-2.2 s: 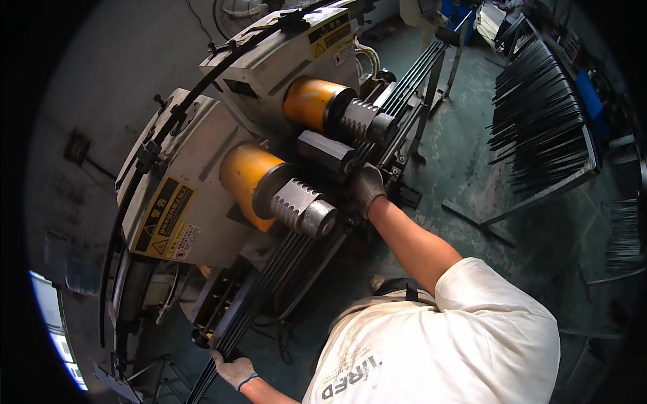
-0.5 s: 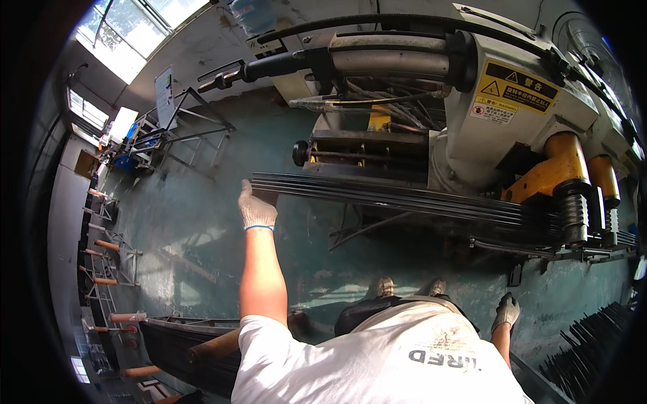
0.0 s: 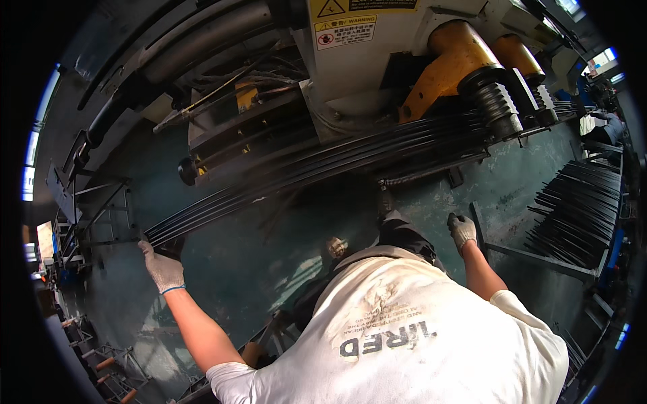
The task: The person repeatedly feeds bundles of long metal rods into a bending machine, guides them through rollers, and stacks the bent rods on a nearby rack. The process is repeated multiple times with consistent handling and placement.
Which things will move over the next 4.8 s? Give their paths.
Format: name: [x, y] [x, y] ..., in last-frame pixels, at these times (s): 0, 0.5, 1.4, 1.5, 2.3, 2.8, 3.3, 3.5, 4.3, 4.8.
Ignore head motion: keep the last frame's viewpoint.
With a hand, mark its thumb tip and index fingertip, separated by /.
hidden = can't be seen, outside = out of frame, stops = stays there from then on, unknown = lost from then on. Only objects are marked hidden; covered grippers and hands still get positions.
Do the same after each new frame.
bundle of black metal rods: [511, 123] [505, 116] [505, 116] [505, 116] [535, 123] [531, 124] [525, 124] stops
left hand: [141, 241]/[147, 226] [253, 232]/[248, 219] [256, 198]/[271, 180] [243, 201]/[248, 188] [225, 34]/[237, 36] unknown
right hand: [451, 215]/[450, 222] [449, 188]/[448, 190] [483, 160]/[481, 157] [497, 144]/[493, 140] [510, 95]/[498, 92] [510, 93]/[501, 87] [519, 94]/[509, 86] [519, 94]/[510, 86] [507, 92]/[501, 88] [508, 93]/[499, 87]

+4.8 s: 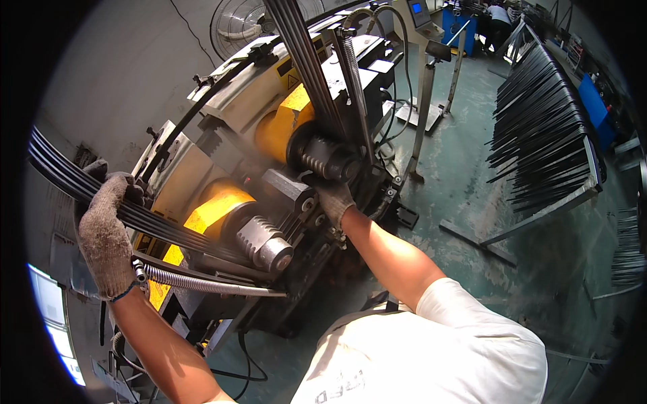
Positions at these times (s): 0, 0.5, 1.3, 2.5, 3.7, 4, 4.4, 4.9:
bundle of black metal rods: [316, 205] [314, 207] [294, 204] outside hidden hidden hidden hidden
left hand: [112, 194]/[118, 178] [117, 202]/[120, 198] [122, 218]/[119, 207] unknown
right hand: [306, 176]/[303, 174] [321, 195]/[314, 189] [319, 182]/[314, 185] outside unknown

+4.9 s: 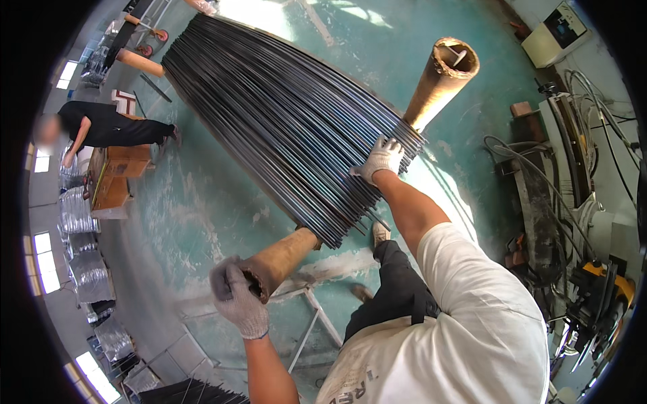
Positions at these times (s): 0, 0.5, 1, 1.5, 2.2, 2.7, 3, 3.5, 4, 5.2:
bundle of black metal rods: hidden [296, 112] [280, 117] [312, 144] [441, 239] [574, 282] [593, 287] [602, 294] [600, 313] [591, 317]
left hand: [232, 267]/[236, 262] [229, 267]/[234, 262] [235, 266]/[230, 260] [341, 227]/[339, 227] [443, 193]/[449, 197] [615, 246]/[614, 236] [623, 165]/[618, 161] [614, 172]/[614, 178] [619, 206]/[616, 207] [618, 206]/[615, 208]
right hand: [356, 171]/[387, 134] [366, 174]/[367, 174] [347, 173]/[361, 172] [416, 268]/[431, 268] [509, 356]/[509, 359] [551, 322]/[553, 319] [572, 339]/[570, 334] [589, 338]/[590, 329] [595, 329]/[595, 323] [563, 333]/[559, 328]

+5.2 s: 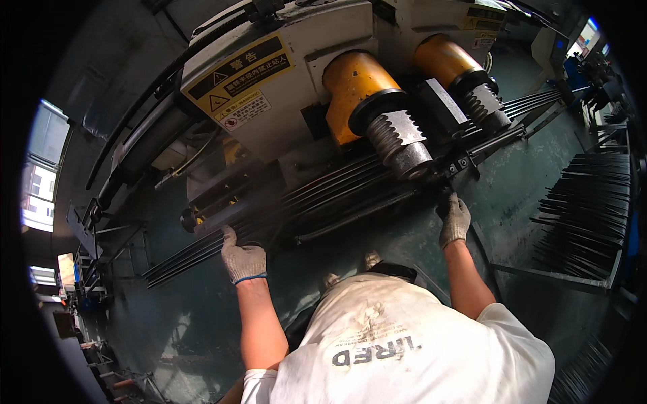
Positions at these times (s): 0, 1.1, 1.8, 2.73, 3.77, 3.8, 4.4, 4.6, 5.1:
bundle of black metal rods: [425, 151] [402, 155] [441, 145] [441, 145] [446, 141] [448, 140] [444, 134] stops
left hand: [224, 224]/[232, 216] [144, 278]/[151, 264] [251, 284]/[247, 276] [257, 263]/[264, 258] [128, 141]/[145, 123] [129, 130]/[147, 112] outside outside outside
right hand: [453, 193]/[448, 194] [409, 263]/[406, 266] [390, 238]/[390, 234] [295, 403]/outside [437, 113]/[428, 114] [439, 109]/[429, 111] [445, 108]/[444, 102] stops

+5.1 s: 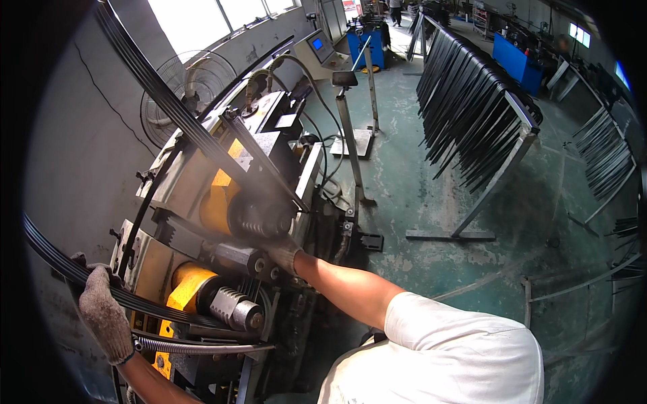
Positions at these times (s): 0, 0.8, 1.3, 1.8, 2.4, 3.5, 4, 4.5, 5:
bundle of black metal rods: [263, 263] [263, 261] [268, 266] [269, 265] [271, 272] outside hidden hidden hidden
left hand: [97, 270]/[104, 270] [96, 273]/[103, 268] [119, 304]/[124, 294] [115, 304]/[121, 301] [125, 321]/[125, 307] unknown
right hand: [252, 243]/[251, 232] [251, 240]/[250, 231] [267, 253]/[261, 251] [268, 254]/[259, 250] [263, 250]/[257, 243] outside unknown

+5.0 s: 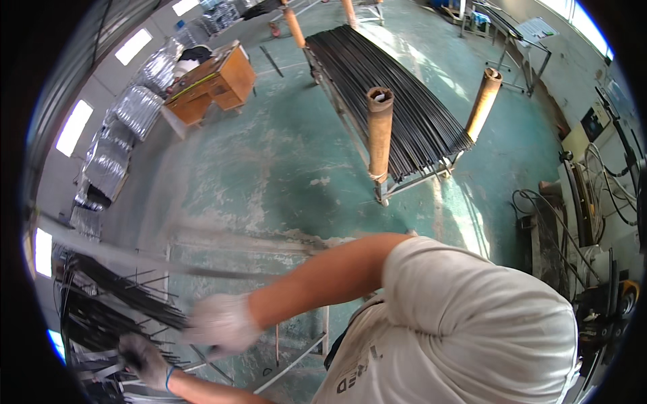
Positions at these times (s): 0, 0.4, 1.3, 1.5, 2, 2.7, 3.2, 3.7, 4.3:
bundle of black metal rods: hidden hidden [399, 101] [399, 99] [392, 94] [416, 132] [441, 153] [556, 203] [605, 252]
left hand: [125, 362]/[121, 347] [239, 305]/[246, 298] [376, 94]/[375, 90] [380, 100]/[379, 95] [402, 115]/[406, 106] [419, 155]/[420, 160] [455, 155]/[457, 159] [561, 145]/[563, 149] [596, 143]/[595, 149]
right hand: [216, 355]/[193, 338] [418, 164]/[431, 152] [425, 149]/[428, 152] [424, 152]/[427, 152] [423, 153]/[425, 155] [464, 249]/[472, 256] [481, 312]/[486, 316] [547, 327]/[548, 321] [591, 342]/[590, 339]

